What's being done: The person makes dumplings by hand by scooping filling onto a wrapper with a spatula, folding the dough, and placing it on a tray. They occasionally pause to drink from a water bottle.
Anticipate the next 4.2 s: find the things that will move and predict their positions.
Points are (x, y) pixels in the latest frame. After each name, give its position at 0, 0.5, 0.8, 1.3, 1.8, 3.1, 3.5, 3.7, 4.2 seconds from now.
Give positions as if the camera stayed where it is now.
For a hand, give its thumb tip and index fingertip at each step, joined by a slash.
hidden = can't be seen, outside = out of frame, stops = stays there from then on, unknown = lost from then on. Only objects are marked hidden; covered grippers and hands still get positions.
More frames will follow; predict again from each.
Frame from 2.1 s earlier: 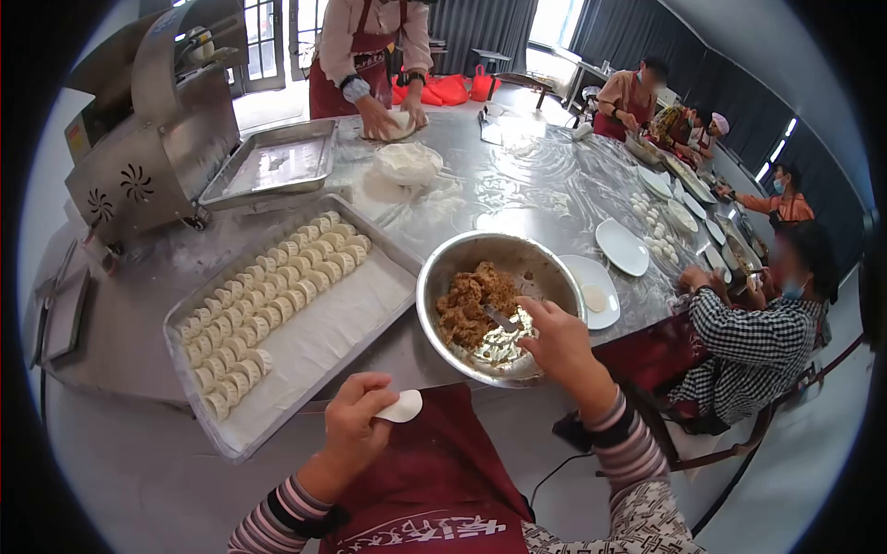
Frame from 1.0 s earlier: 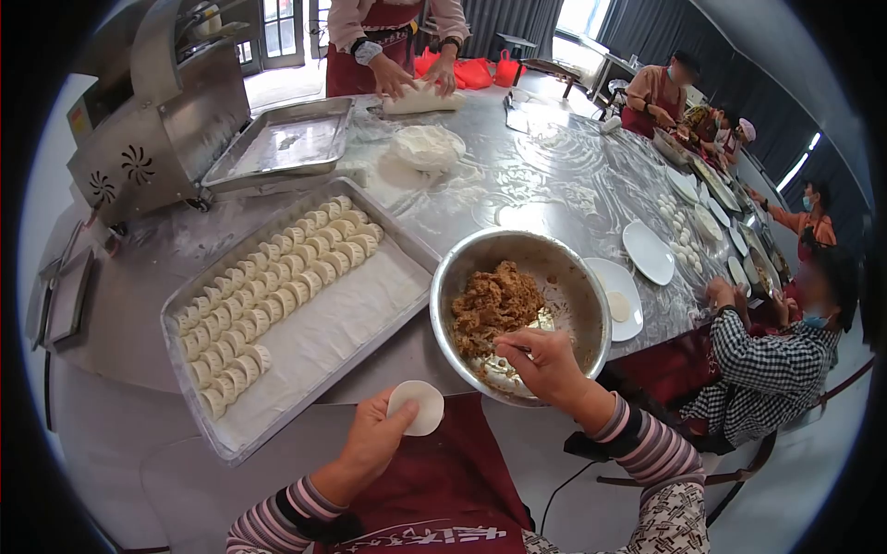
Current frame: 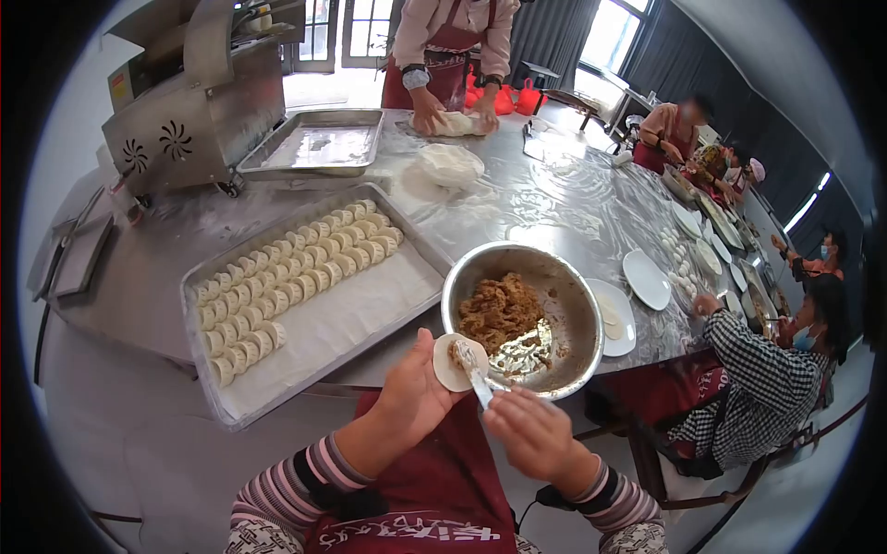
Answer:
round dumpling wrapper: (459, 361) (454, 364) (429, 366) (433, 376) (443, 365) (433, 394) (430, 384) (433, 375) (431, 388)
flat metal filling spatula: (480, 384) (465, 397) (525, 369) (510, 363) (503, 365) (508, 392) (502, 381) (449, 409) (526, 360)
left hand: (422, 328)/(470, 335) (414, 329)/(461, 336) (390, 333)/(436, 341) (401, 345)/(438, 355) (412, 332)/(453, 341) (394, 350)/(453, 367) (392, 346)/(445, 357) (387, 342)/(439, 347) (386, 346)/(445, 363)
right hand: (494, 425)/(495, 414) (479, 444)/(481, 434) (541, 385)/(544, 373) (525, 366)/(518, 362) (547, 375)/(538, 368) (563, 378)/(547, 380) (549, 404)/(540, 395) (465, 463)/(465, 451) (568, 349)/(560, 353)

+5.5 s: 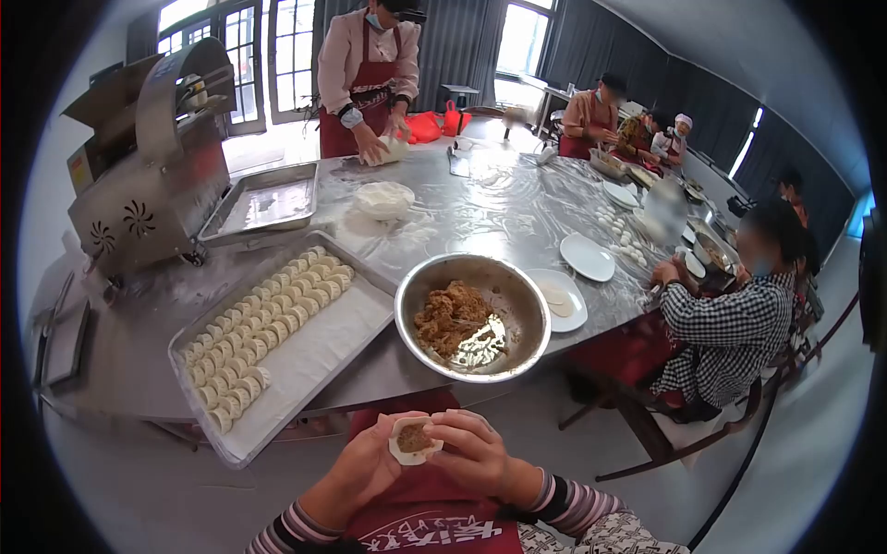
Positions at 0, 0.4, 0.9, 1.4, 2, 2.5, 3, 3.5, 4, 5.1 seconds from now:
round dumpling wrapper: (414, 439) (407, 432) (407, 442) (410, 428) stops
left hand: (380, 411)/(423, 416) (370, 405)/(419, 407) (428, 453)/(430, 421) (421, 439)/(418, 409) (416, 431)/(411, 406) (414, 435)/(415, 414) (411, 431)/(406, 408) (409, 433)/(414, 410) (408, 430)/(405, 406) (405, 431)/(409, 405)
right hand: (438, 463)/(436, 453) (428, 444)/(432, 433) (414, 432)/(417, 419) (421, 429)/(421, 411) (425, 427)/(428, 417) (422, 429)/(423, 416) (422, 427)/(426, 416) (420, 430)/(425, 417) (418, 428)/(421, 414) (419, 429)/(426, 420)

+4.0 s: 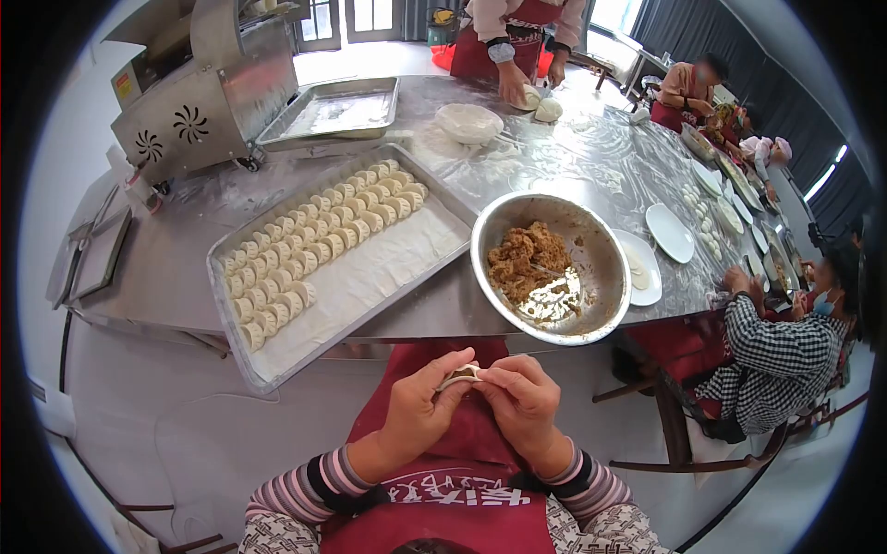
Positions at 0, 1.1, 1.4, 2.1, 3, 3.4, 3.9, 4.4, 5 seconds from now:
round dumpling wrapper: (462, 375) (469, 381) (463, 375) (465, 379) (464, 382) (463, 379) (449, 384) (436, 388) (441, 375)
right hand: (477, 385)/(487, 371) (479, 388)/(492, 381) (474, 384)/(483, 373) (473, 385)/(479, 372) (464, 392)/(465, 384) (462, 391)/(465, 372) (439, 402)/(435, 388) (431, 396)/(425, 377) (437, 389)/(438, 360)

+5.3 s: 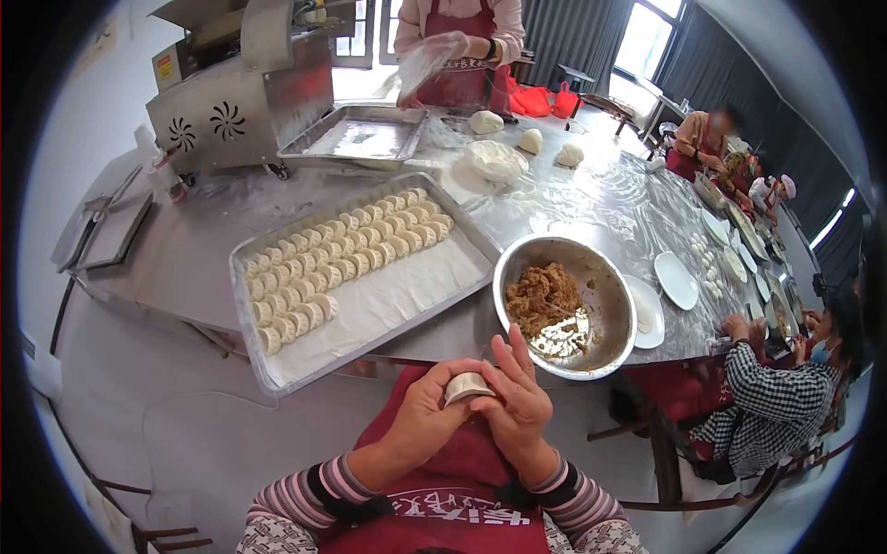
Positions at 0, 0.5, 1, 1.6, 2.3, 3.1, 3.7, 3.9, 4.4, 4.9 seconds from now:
round dumpling wrapper: (468, 386) (468, 389) (467, 400) (462, 401) hidden hidden (461, 407) (459, 411) (457, 406) (458, 403)
left hand: (484, 398)/(484, 368) (486, 399)/(488, 366) (446, 375)/(492, 374) (442, 362)/(482, 380) (438, 368)/(489, 391) (446, 358)/(497, 378) (434, 364)/(489, 383) (432, 365)/(488, 382) (429, 366)/(485, 376) (431, 365)/(484, 371)
right hand: (471, 395)/(480, 369) (477, 393)/(484, 373) (471, 405)/(475, 384) (464, 411)/(460, 389) (457, 433)/(446, 413) (459, 430)/(455, 419) (456, 423)/(446, 405) (460, 420)/(461, 400) (460, 413)/(464, 399) (466, 403)/(471, 390)

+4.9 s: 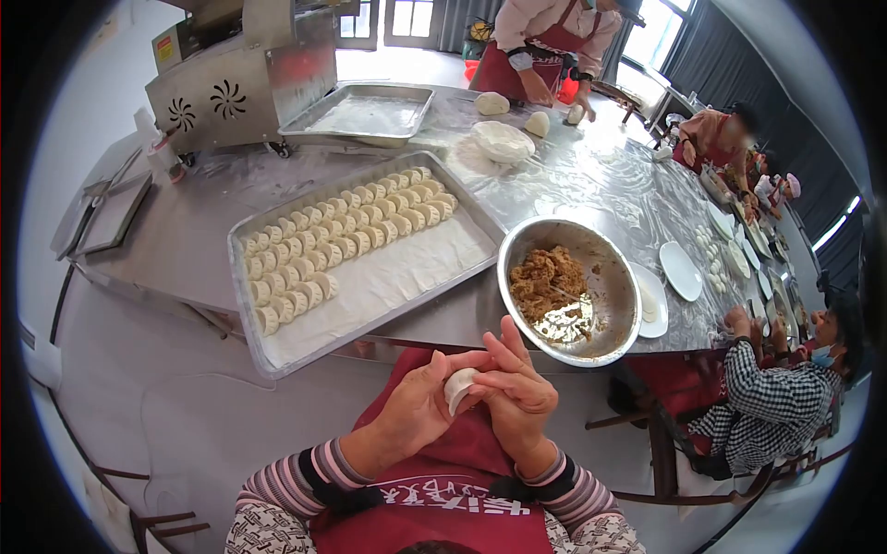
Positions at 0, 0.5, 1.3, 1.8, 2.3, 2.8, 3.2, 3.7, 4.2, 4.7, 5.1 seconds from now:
round dumpling wrapper: (460, 388) (437, 381) (350, 267) (344, 280) stops
round dumpling wrapper: hidden hidden hidden hidden hidden hidden (661, 307) (646, 307) (678, 326) (524, 381) (433, 371)
left hand: (433, 347)/(488, 355) (396, 338)/(455, 349) (343, 354)/(378, 357) (361, 365)/(386, 364) (372, 368)/(394, 367) (400, 379)/(414, 376) (463, 376)/(472, 376) (500, 376)/(506, 377) (503, 381)/(510, 380) (516, 378)/(523, 353) (429, 358)/(437, 352)
right hand: (468, 388)/(474, 374) (449, 380)/(462, 354) (350, 272)/(356, 266) (344, 272)/(354, 268) (341, 272)/(348, 266) (478, 339)/(481, 322) (634, 381)/(636, 376) (642, 305)/(643, 294) (679, 318)/(679, 317) (526, 378)/(526, 364) (575, 334)/(581, 311)

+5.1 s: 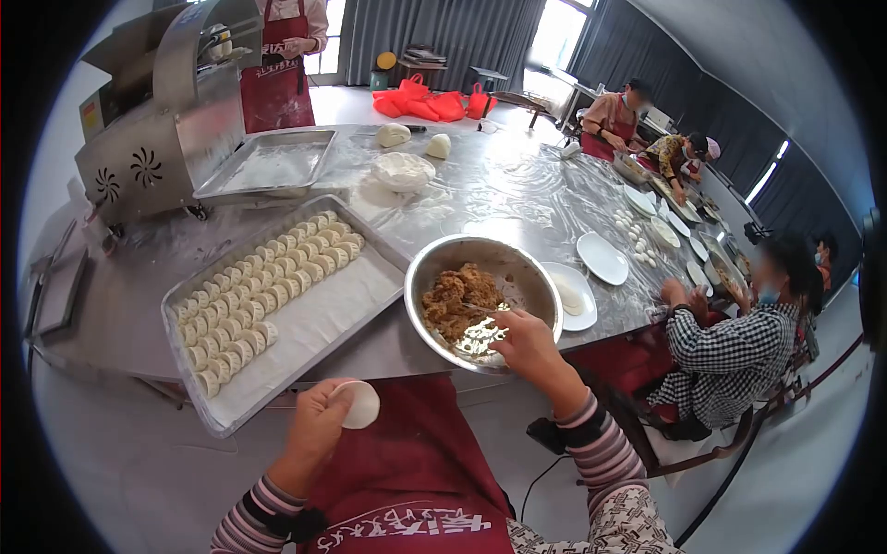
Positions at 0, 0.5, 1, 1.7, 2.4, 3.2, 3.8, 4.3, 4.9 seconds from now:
flat metal filling spatula: (481, 327) (476, 298) (466, 308) (480, 306) (498, 312) (498, 298) (444, 360) (472, 362) (500, 301)
round dumpling wrapper: (355, 404) (390, 396) (384, 386) (391, 357) (403, 362) (401, 357) (416, 333) (408, 340) (406, 348)
left hand: (352, 394)/(359, 386) (383, 386)/(398, 385) (378, 377)/(395, 380) (379, 346)/(397, 344) (389, 348)/(405, 346) (385, 341)/(407, 342) (383, 310)/(423, 309) (372, 316)/(416, 319) (376, 326)/(415, 332)
right hand: (491, 344)/(493, 321) (470, 292)/(474, 290) (466, 301)/(466, 295) (497, 292)/(491, 296) (505, 316)/(504, 313) (524, 286)/(517, 286) (467, 397)/(461, 388) (502, 367)/(500, 360) (516, 291)/(511, 290)

